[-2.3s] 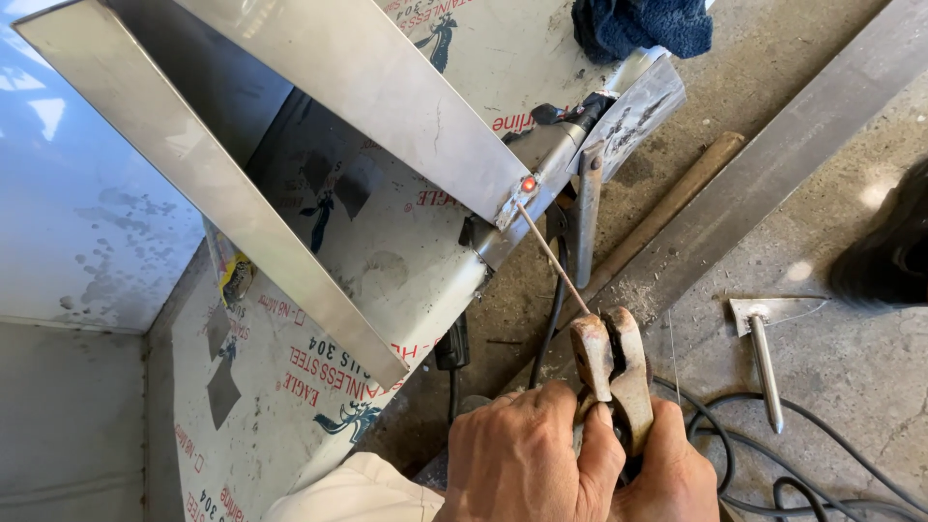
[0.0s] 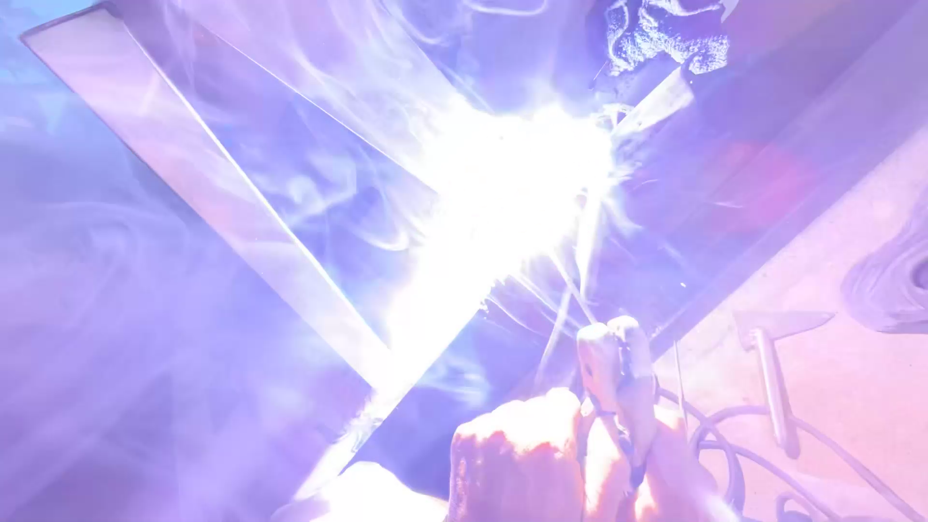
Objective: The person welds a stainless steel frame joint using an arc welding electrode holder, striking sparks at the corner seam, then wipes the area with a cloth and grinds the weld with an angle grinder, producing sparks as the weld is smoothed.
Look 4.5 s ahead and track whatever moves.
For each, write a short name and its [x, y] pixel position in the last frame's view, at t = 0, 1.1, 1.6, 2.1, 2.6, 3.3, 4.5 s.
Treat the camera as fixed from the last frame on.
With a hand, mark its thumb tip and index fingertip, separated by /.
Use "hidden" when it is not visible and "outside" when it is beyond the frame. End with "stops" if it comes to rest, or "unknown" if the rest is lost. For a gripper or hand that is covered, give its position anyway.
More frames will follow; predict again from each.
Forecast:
welding electrode holder with rod: [626, 394] [633, 399] [822, 309] [780, 228] [788, 215] stops
dark blue cloth: [664, 32] [664, 32] [664, 32] [664, 32] [664, 32] [525, 197] [532, 204]
left hand: [612, 422]/[574, 422] [619, 438]/[583, 444] [635, 447]/[578, 450] [627, 435]/[577, 443] [639, 448]/[597, 441] [675, 493]/[629, 477] [690, 502]/[640, 474]
right hand: [621, 428]/[635, 409] [625, 440]/[635, 427] [861, 319]/[813, 299] [818, 207]/[790, 229] [815, 46]/[841, 43] [521, 235]/[534, 207] [523, 221]/[539, 188]

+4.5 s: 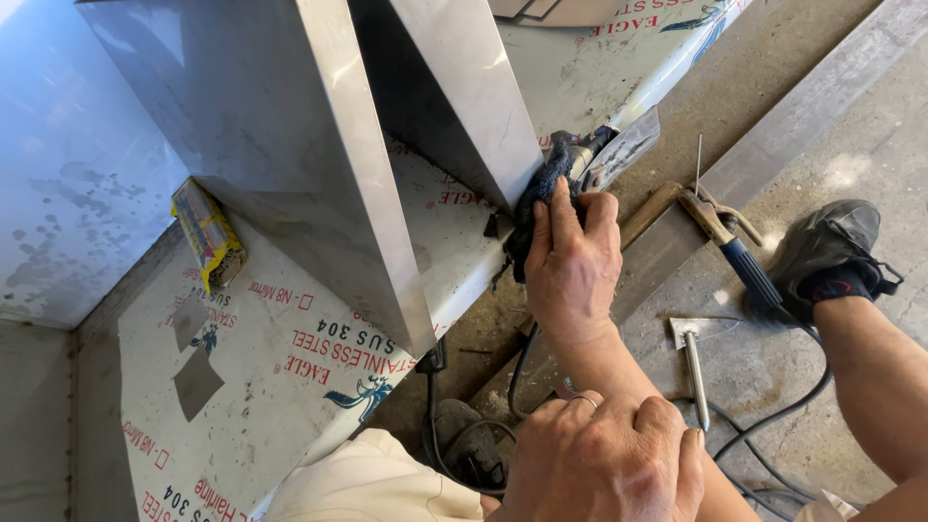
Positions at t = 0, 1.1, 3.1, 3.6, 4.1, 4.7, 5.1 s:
dark blue cloth: [542, 196] [535, 197] [741, 57] stops
metal chipping hammer: [693, 360] [693, 360] [693, 360] [678, 328] [691, 250] [621, 231] [604, 246]
small pointed metal rod: [568, 387] [567, 384] hidden hidden [478, 437] [475, 310] [474, 308]
right hand: [541, 209]/[559, 180] [537, 210]/[553, 182] [724, 240]/[717, 256] [675, 342]/[691, 348] [691, 315]/[691, 290] [624, 296]/[640, 249] [617, 307]/[633, 260]

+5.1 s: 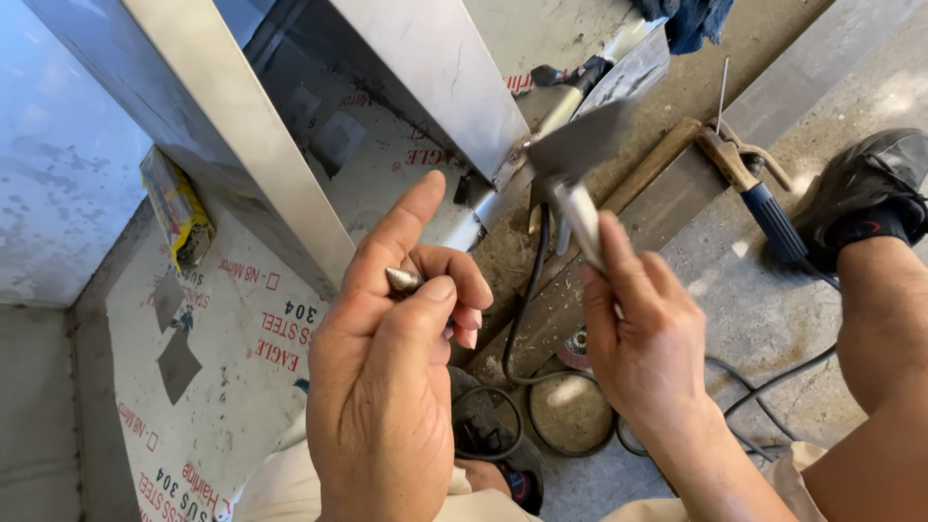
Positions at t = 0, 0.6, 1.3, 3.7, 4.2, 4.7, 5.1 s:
welding electrode holder with rod: [747, 184] [747, 184] [747, 184] [647, 299] [634, 285] [627, 371] [604, 362]
metal chipping hammer: [576, 203] [579, 209] [589, 239] [663, 301] stops
small pointed metal rod: [406, 281] [398, 265] [433, 228] hidden hidden hidden hidden
left hand: [432, 291]/[438, 196] [435, 270]/[421, 183] [459, 238]/[468, 194] unknown
right hand: [595, 271]/[610, 217] [592, 281]/[608, 228] [588, 302]/[591, 269] [582, 339]/[634, 316] [569, 329]/[614, 305] [561, 408]/[618, 371] [547, 413]/[596, 384]

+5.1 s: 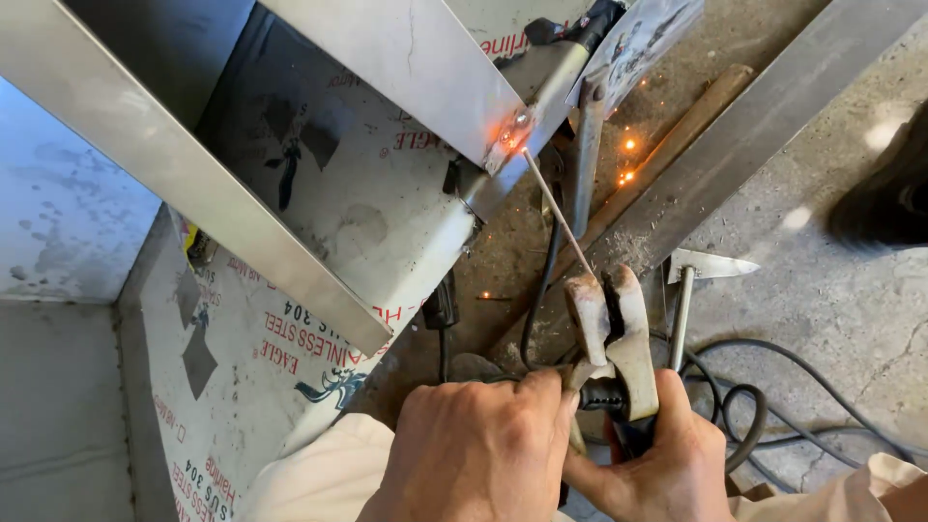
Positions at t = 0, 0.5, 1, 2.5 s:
welding electrode holder with rod: [624, 370] [614, 367] [610, 363] [609, 343]
left hand: [573, 408]/[540, 418] [563, 397]/[528, 420] [560, 400]/[520, 412] [552, 401]/[518, 410]
right hand: [558, 429]/[614, 396] [544, 418]/[614, 400] [596, 403]/[614, 377] [596, 408]/[610, 378]

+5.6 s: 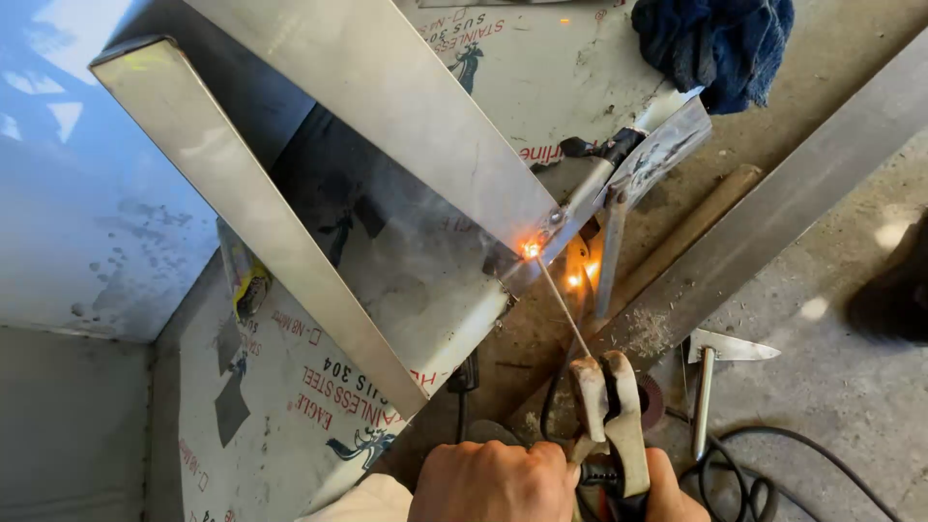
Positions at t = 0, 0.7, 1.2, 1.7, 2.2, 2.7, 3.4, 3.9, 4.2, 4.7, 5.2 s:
welding electrode holder with rod: [619, 442] [620, 446] [623, 439] [604, 452] [611, 450] [611, 443] [628, 462] [620, 447] [628, 434] [777, 353] [791, 317]
left hand: [571, 482]/[534, 490] [577, 492]/[537, 496] [577, 469]/[542, 483] [566, 489]/[528, 500] [557, 514]/[540, 503] [561, 505]/[541, 496] [580, 491]/[542, 501] [574, 484]/[541, 494] [584, 453]/[546, 466] [599, 488]/[557, 483] [561, 468]/[559, 452]
right hand: [618, 480]/[632, 451] [598, 479]/[612, 454] [601, 476]/[614, 451] unknown

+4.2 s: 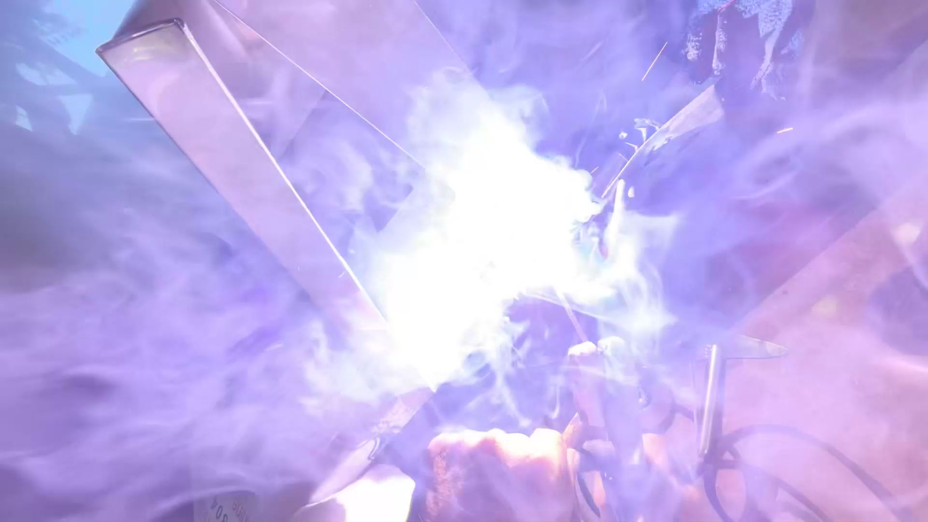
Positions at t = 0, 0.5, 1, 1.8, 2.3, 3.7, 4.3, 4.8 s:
welding electrode holder with rod: [616, 428] [761, 355] [781, 328] [770, 328] [760, 327] stops
metal chipping hammer: [713, 377] [713, 377] [713, 377] [713, 377] [699, 383] [364, 373] [333, 388] [353, 381]
left hand: [575, 449]/[539, 463] [589, 480]/[549, 476] [552, 462]/[551, 447] [539, 431]/[552, 400] [538, 458]/[548, 423] [552, 487]/[552, 460] [549, 482]/[547, 465] [549, 479]/[547, 461]
right hand: [614, 460]/[655, 423] [750, 384]/[780, 370] [764, 354]/[806, 344] [727, 355]/[762, 348] [699, 394]/[712, 395] [582, 324]/[591, 279] [583, 333]/[594, 287] [584, 327]/[596, 280]

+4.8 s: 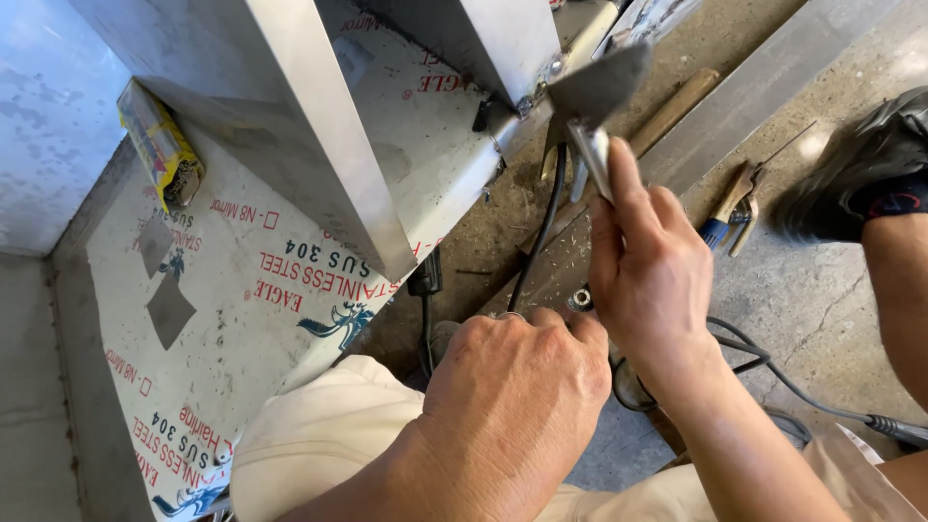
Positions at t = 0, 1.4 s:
metal chipping hammer: [589, 145] [608, 142]

